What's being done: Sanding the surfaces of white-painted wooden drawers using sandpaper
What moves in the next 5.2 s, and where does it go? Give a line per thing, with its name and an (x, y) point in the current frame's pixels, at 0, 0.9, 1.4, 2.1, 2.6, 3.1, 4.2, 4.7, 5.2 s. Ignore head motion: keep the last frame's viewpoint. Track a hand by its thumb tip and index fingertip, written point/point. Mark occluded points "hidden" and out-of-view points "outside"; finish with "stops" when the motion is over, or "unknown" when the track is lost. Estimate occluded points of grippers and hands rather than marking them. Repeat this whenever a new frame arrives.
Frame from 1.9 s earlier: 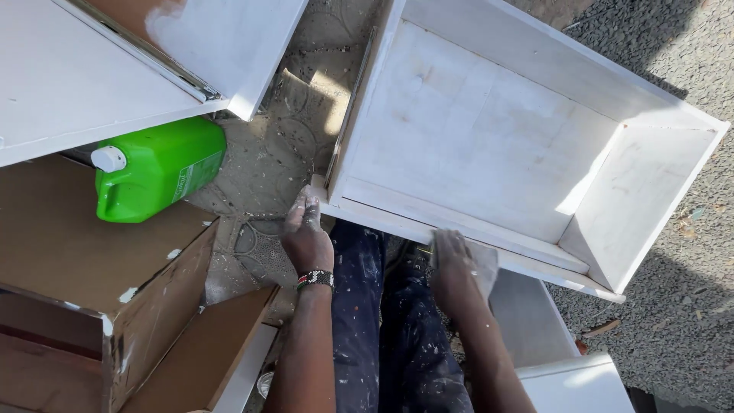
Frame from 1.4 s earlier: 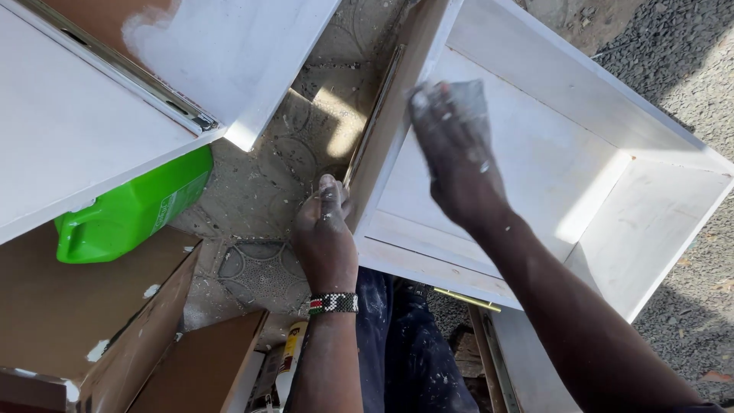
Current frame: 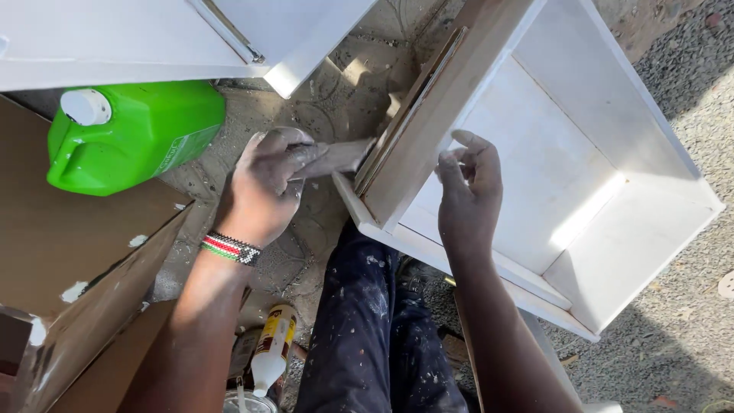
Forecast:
white-painted wooden drawer: (533, 166) (563, 161) (572, 168) (566, 152) (566, 138) (540, 140) (563, 149) (596, 156) (608, 158)
grey sandpaper sheet: (333, 158) (332, 180) (340, 180) (347, 179) (355, 181) (352, 179) (484, 76) (510, 29) (489, 44)
left hand: (301, 168)/(321, 157) (355, 190)/(350, 202) (335, 169)/(329, 176) (343, 181)/(338, 177) (344, 186)/(342, 190) (357, 188)/(355, 196) (504, 84)/(467, 85) (506, 52)/(496, 45) (490, 62)/(475, 107)
right hand: (446, 156)/(456, 134) (437, 166)/(443, 158) (445, 159)/(444, 152) (453, 159)/(443, 153) (449, 153)/(445, 152) (448, 157)/(435, 161) (447, 169)/(430, 160) (449, 155)/(432, 150) (459, 150)/(431, 147)

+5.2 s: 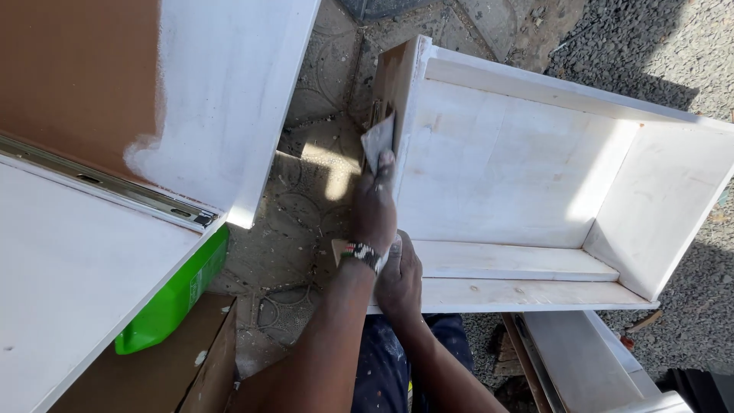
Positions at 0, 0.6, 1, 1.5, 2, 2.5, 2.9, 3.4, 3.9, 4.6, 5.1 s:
white-painted wooden drawer: (533, 184) (523, 202) (520, 205) (501, 203) (476, 206) (471, 200) (460, 208) (470, 195) (486, 193) (505, 195) (507, 195)
grey sandpaper sheet: (378, 140) (401, 105) (374, 129) (383, 259) (438, 262) (467, 174) (431, 118) (468, 149) (407, 138) (419, 129) (428, 111)
left hand: (385, 158)/(397, 189) (404, 118)/(417, 154) (378, 134)/(392, 146) (371, 262)/(373, 250) (386, 247)/(392, 246) (399, 248)/(389, 235) (364, 243)/(384, 231) (399, 261)/(386, 229) (397, 254)/(383, 226) (390, 247)/(384, 227) (387, 239)/(389, 225)
right hand: (398, 236)/(380, 233) (389, 258)/(378, 246) (390, 259)/(373, 264) (377, 260)/(380, 234) (439, 256)/(430, 235) (472, 179)/(463, 157) (430, 141)/(421, 106) (490, 152)/(482, 127) (408, 169)/(402, 135) (394, 149)/(400, 113) (411, 134)/(416, 96)

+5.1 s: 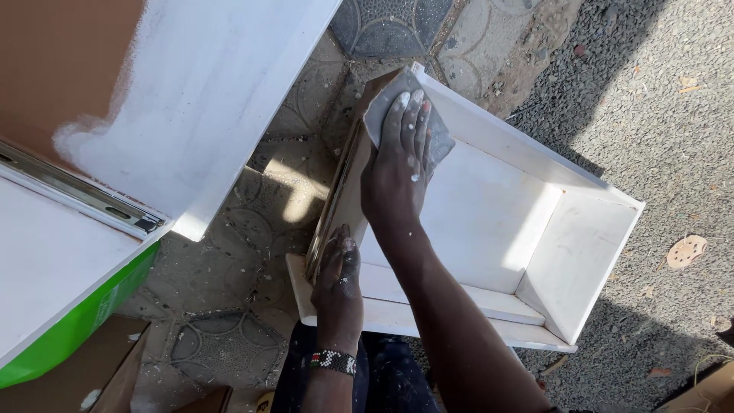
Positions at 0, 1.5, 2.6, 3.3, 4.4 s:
white-painted wooden drawer: (470, 218) (484, 213) (471, 209) (482, 206) (487, 227)
grey sandpaper sheet: (407, 124) (399, 246) (372, 255) (399, 159) (413, 134)
left hand: (349, 245)/(350, 233) (332, 248)/(336, 251) (328, 233)/(336, 240) (339, 241)/(345, 271) (348, 218)/(359, 251)
right hand: (387, 143)/(397, 108) (386, 256)/(393, 229) (348, 271)/(367, 270) (387, 128)/(395, 140) (411, 105)/(416, 119)

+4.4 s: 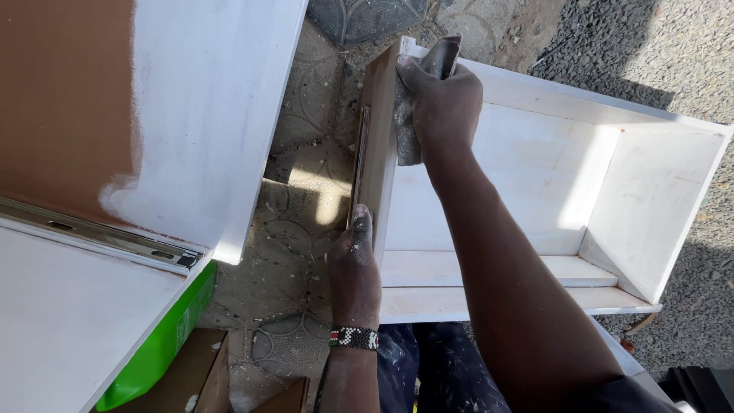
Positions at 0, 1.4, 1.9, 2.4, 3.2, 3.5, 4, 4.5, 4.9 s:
white-painted wooden drawer: (522, 189) (444, 190) (471, 186) (512, 168) (514, 172) (519, 158) (525, 165) (517, 168) (519, 164)
grey sandpaper sheet: (419, 101) (359, 154) (370, 227) (361, 222) (364, 118) (374, 76) (377, 101) (373, 170) (379, 150)
left hand: (361, 209)/(384, 239) (298, 261)/(323, 246) (366, 252)/(355, 228) (369, 228)/(367, 222) (378, 130)/(374, 123) (384, 129)/(381, 113) (412, 111)/(371, 98) (413, 167)/(368, 139) (426, 158)/(380, 134)
right hand: (409, 69)/(418, 83) (365, 154)/(371, 143) (389, 285)/(360, 266) (395, 252)/(391, 249) (386, 262)/(385, 257) (379, 260)/(380, 255) (380, 256)/(382, 251) (376, 258)/(381, 255) (380, 259)/(382, 249)

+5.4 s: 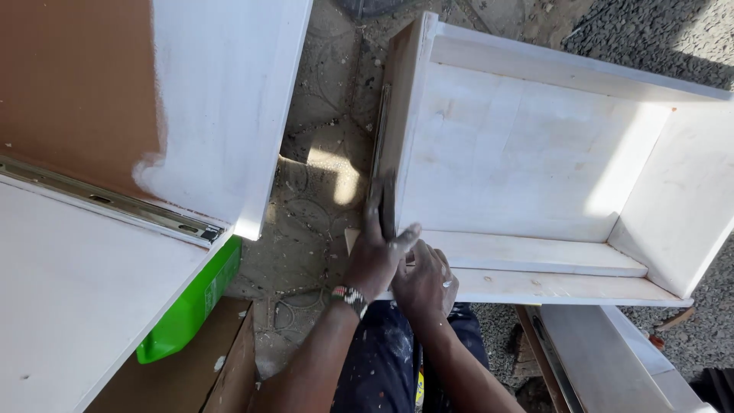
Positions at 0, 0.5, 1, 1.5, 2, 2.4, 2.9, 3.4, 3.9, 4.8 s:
white-painted wooden drawer: (545, 166) (550, 183) (553, 161) (557, 174) (564, 169) (551, 170) (567, 167) (558, 154) (537, 159) (545, 170)
grey sandpaper sheet: (388, 204) (395, 148) (353, 190) (414, 116) (409, 64) (390, 125) (399, 118) (410, 72) (412, 120) (414, 145)
left hand: (433, 209)/(390, 179) (417, 158)/(406, 148) (358, 212)/(363, 208) (420, 147)/(413, 125) (416, 93)/(426, 100) (414, 160)/(416, 158) (409, 137)/(422, 148) (418, 104)/(421, 105) (424, 139)/(415, 131) (423, 150)/(418, 139)
right hand: (403, 251)/(405, 243) (389, 276)/(393, 234) (382, 284)/(391, 266) (396, 306)/(392, 273) (427, 278)/(396, 280) (410, 277)/(393, 260) (419, 250)/(389, 255) (429, 259)/(406, 266) (441, 261)/(424, 278) (442, 259)/(414, 263)

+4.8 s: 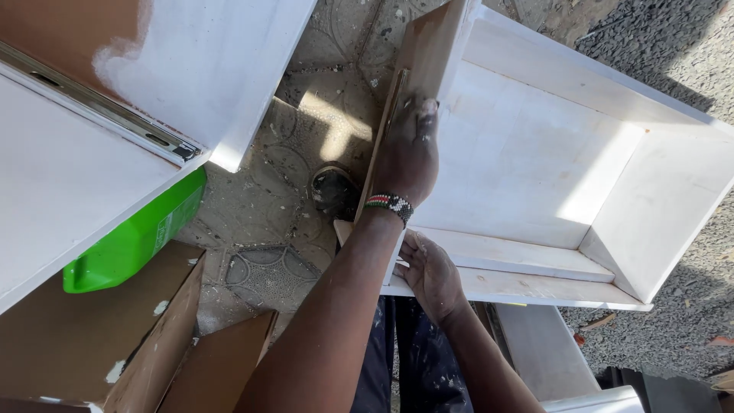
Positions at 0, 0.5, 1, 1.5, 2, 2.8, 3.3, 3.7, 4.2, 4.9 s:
white-painted wooden drawer: (539, 166) (530, 160) (533, 164) (529, 167) (537, 160) (542, 167) (534, 162) (521, 155) (526, 153) (521, 167)
grey sandpaper sheet: (419, 112) (394, 203) (385, 211) (408, 188) (339, 206) (381, 216) (309, 214) (351, 197) (360, 191) (393, 51)
left hand: (429, 119)/(422, 108) (415, 204)/(411, 191) (400, 213)/(402, 225) (410, 207)/(406, 207) (346, 236)/(347, 251) (389, 239)/(388, 257) (315, 245)/(312, 247) (352, 215)/(350, 217) (367, 202)/(367, 214) (387, 92)/(393, 121)
right hand: (419, 238)/(391, 237) (430, 242)/(402, 244) (429, 239)/(396, 229) (432, 239)/(400, 230) (429, 235)/(394, 227) (416, 231)/(390, 218) (363, 229)/(387, 211) (381, 251)/(395, 239) (386, 252)/(396, 245) (385, 203)/(398, 204)

